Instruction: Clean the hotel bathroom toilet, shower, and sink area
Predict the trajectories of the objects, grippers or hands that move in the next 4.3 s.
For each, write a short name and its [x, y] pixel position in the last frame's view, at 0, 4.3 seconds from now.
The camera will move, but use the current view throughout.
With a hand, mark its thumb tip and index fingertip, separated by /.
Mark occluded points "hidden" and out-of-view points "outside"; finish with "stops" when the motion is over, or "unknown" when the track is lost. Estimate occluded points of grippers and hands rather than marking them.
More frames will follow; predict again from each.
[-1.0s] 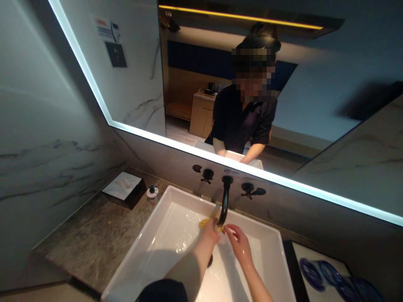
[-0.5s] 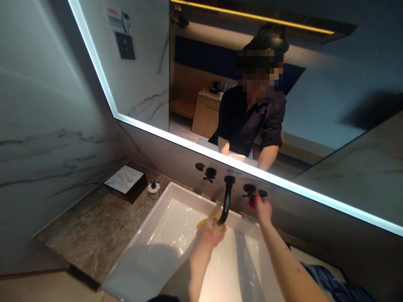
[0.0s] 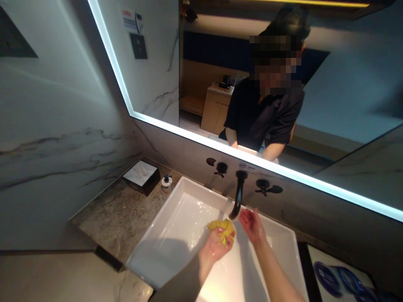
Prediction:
yellow cleaning cloth: [222, 230] [226, 261]
left hand: [224, 229]/[226, 225] [232, 281]/[225, 256]
right hand: [254, 206]/[244, 210] [220, 243]/[223, 247]

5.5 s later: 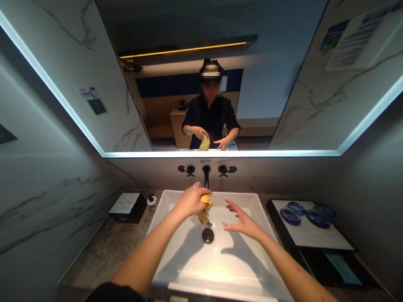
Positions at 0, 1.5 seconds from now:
yellow cleaning cloth: [205, 210] [203, 236]
left hand: [202, 199]/[211, 192] [206, 236]/[213, 233]
right hand: [224, 230]/[225, 201] [198, 220]/[190, 212]

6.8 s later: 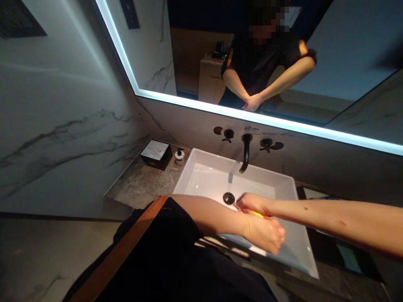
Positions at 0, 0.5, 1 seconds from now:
yellow cleaning cloth: [257, 215] [247, 204] [239, 195]
right hand: [239, 209]/[243, 212] [235, 204]/[238, 206] [244, 203]/[250, 195]

